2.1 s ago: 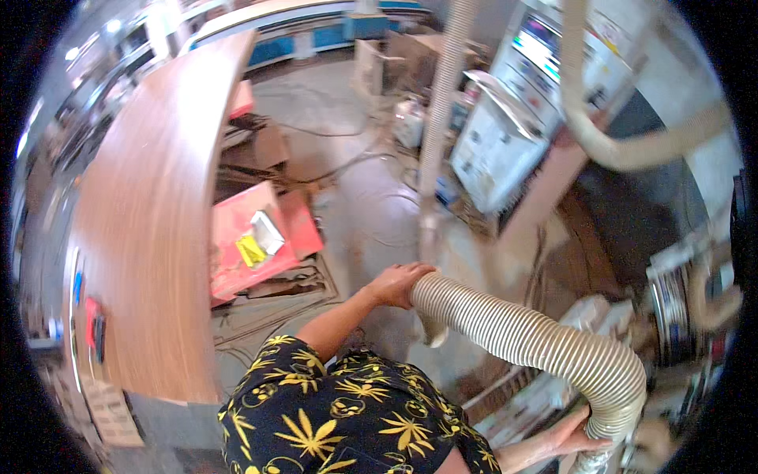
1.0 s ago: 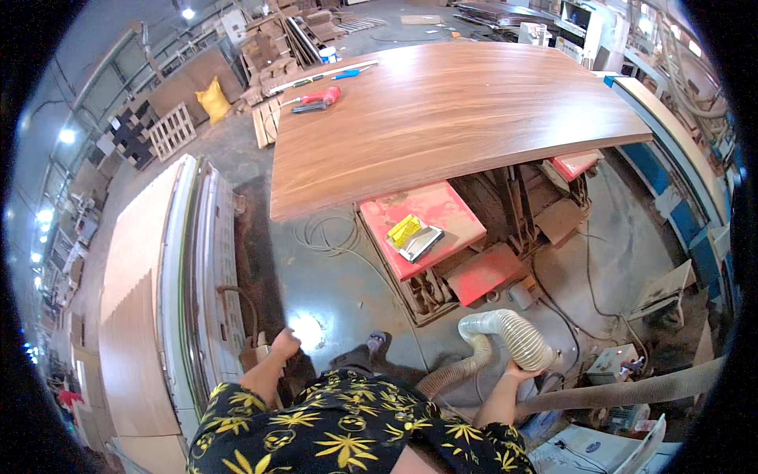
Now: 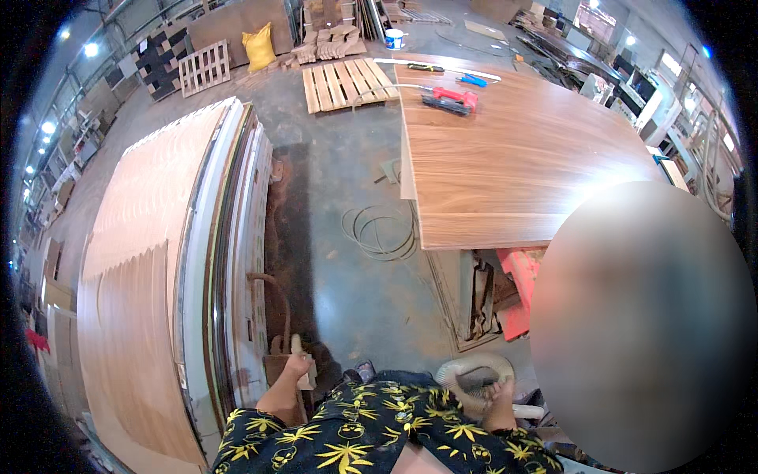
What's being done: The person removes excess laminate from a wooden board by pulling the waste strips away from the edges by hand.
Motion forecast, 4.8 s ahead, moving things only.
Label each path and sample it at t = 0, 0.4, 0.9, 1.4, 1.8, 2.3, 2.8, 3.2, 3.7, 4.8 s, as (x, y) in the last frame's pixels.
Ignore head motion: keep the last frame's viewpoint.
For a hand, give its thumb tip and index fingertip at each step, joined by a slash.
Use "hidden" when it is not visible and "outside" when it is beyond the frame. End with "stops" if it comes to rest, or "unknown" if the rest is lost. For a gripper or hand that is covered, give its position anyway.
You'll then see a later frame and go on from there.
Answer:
left hand: (312, 359)/(305, 353) (293, 327)/(288, 322) (204, 251)/(196, 246) (236, 158)/(230, 151) (253, 115)/(250, 109) (268, 90)/(265, 87) (258, 71)/(256, 71) (245, 126)/(245, 132) (212, 123)/(211, 129) (130, 164)/(131, 167)
right hand: (512, 377)/(507, 377) (395, 296)/(398, 300) (358, 212)/(362, 215) (384, 174)/(386, 173) (344, 136)/(348, 140) (343, 100)/(346, 104) (326, 75)/(327, 79) (264, 78)/(266, 80) (241, 84)/(243, 86) (126, 157)/(126, 160)

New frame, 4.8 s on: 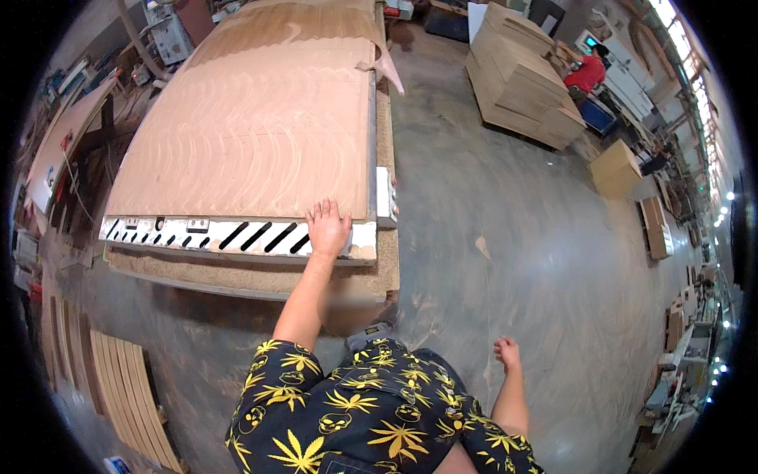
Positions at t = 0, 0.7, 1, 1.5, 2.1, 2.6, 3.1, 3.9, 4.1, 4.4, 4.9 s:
wood-grain laminate panel with zigzag edge: (290, 24) (290, 24) (290, 24) (290, 24) (290, 24) (315, 18) (313, 12) (298, 35) (294, 54) (299, 86) (239, 132)
curved laminate waste strip: (386, 66) (386, 66) (386, 66) (386, 66) (383, 74) (379, 78) (372, 71) (343, 123) (350, 154) (351, 233) (267, 316)
left hand: (347, 215)/(331, 200) (345, 206)/(316, 212) (344, 194)/(316, 206) (360, 102)/(349, 100) (394, 160)/(393, 164) (493, 257)/(495, 256) (484, 308)/(483, 308) (474, 347)/(469, 349) (471, 366)/(466, 371) (452, 422)/(454, 420) (403, 450)/(405, 447)
right hand: (502, 339)/(502, 336) (514, 217)/(511, 217) (485, 154)/(481, 155) (437, 100)/(431, 101) (385, 97)/(381, 105) (377, 92)/(377, 100) (377, 80)/(373, 88) (342, 131)/(340, 134) (351, 163)/(348, 168) (345, 242)/(338, 255) (266, 323)/(261, 330)

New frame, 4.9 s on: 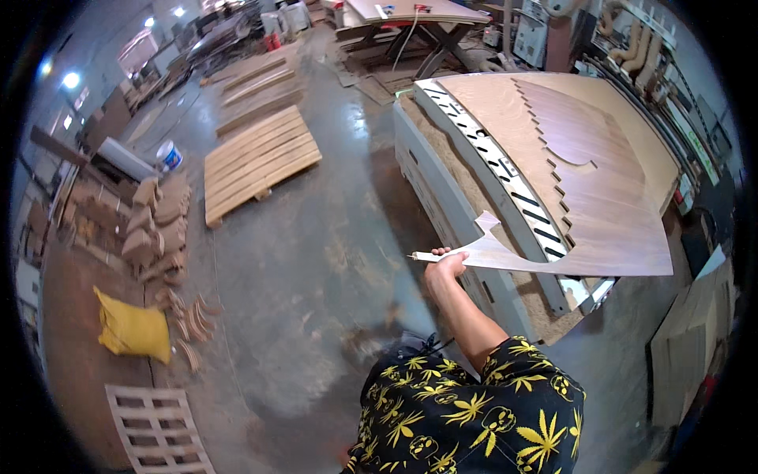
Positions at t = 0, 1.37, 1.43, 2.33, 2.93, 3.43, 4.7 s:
wood-grain laminate panel with zigzag edge: (592, 156) (568, 173) (580, 186) (590, 204) (589, 199) (600, 252) (588, 181)
curved laminate waste strip: (486, 251) (435, 310) (439, 317) (433, 321) (440, 317) (351, 356) hidden
left hand: (346, 430)/(348, 431) (366, 221)/(371, 217) (395, 233)/(404, 229) (540, 308)/(529, 319) (541, 310)/(533, 310) (535, 305)/(529, 312) (412, 225)/(417, 226)
right hand: (469, 254)/(457, 254) (424, 331)/(413, 328) (423, 331)/(413, 328) (397, 333)/(387, 329) (406, 330)/(392, 325) (346, 348)/(345, 340) (338, 347)/(343, 351)

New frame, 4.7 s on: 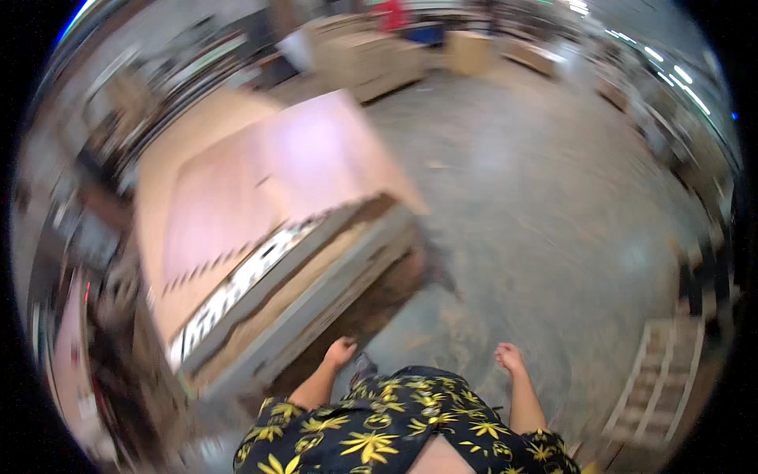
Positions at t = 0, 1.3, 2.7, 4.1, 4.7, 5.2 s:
wood-grain laminate panel with zigzag edge: (270, 172) (251, 197) (249, 232) (244, 246) (248, 244) (244, 237)
left hand: (347, 346)/(343, 343) (273, 297)/(271, 295) (203, 343)/(184, 348) (238, 367)/(230, 366) (231, 361)/(225, 358) (219, 347)/(215, 344)
right hand: (491, 346)/(490, 342) (408, 193)/(421, 198) (449, 193)/(458, 195) (338, 239)/(337, 224) (337, 239)/(336, 225) (327, 232)/(327, 219)

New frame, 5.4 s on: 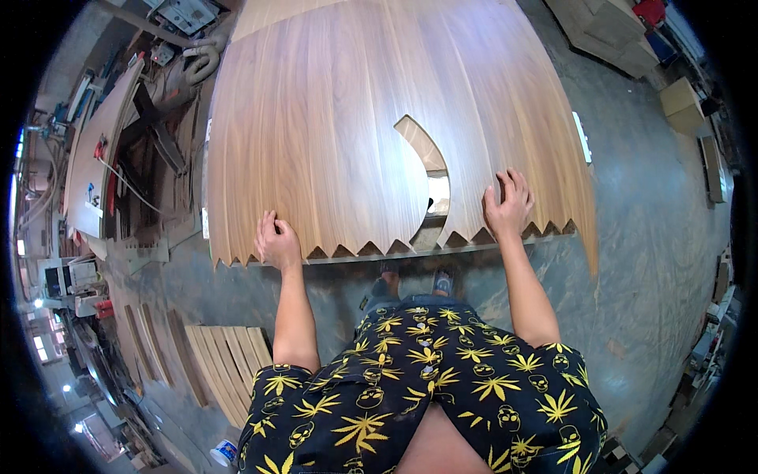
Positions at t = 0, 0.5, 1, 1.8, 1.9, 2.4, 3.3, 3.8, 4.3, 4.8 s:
wood-grain laminate panel with zigzag edge: (391, 109) (374, 79) (383, 68) (377, 77) (381, 74) (374, 56) (358, 60) (358, 60) (358, 60) (367, 72)
left hand: (276, 222)/(273, 214) (280, 168)/(275, 160) (291, 146)/(278, 137) (287, 142)/(275, 133) (287, 139)/(276, 130) (304, 134)/(287, 131) (345, 294)/(323, 282) (351, 315)/(334, 313) (345, 296)/(328, 293) (224, 191)/(209, 195)
right hand: (492, 191)/(503, 176) (486, 142)/(497, 129) (493, 117)/(503, 105) (490, 116)/(500, 103) (489, 114)/(500, 102) (471, 111)/(483, 97) (582, 168)/(579, 155) (579, 162)/(579, 152) (588, 159)/(586, 152) (586, 156)/(588, 156)

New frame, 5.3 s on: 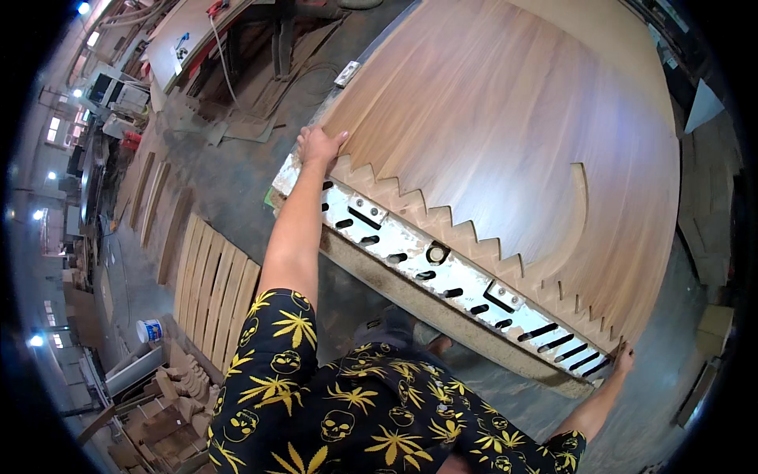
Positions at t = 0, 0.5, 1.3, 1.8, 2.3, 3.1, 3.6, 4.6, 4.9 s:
left hand: (346, 135)/(321, 127) (335, 140)/(310, 130) (329, 145)/(308, 134) (324, 149)/(303, 138) (320, 147)/(301, 140) (316, 142)/(299, 139) (313, 144)/(299, 140) (315, 160)/(297, 150) (312, 157)/(297, 150)
right hand: (628, 338)/(626, 343) (626, 337)/(627, 345) (624, 337)/(629, 345) (618, 344)/(625, 355) (621, 347)/(620, 351) (623, 348)/(624, 352) (622, 356)/(624, 359) (615, 354)/(623, 359) (600, 331)/(609, 330)

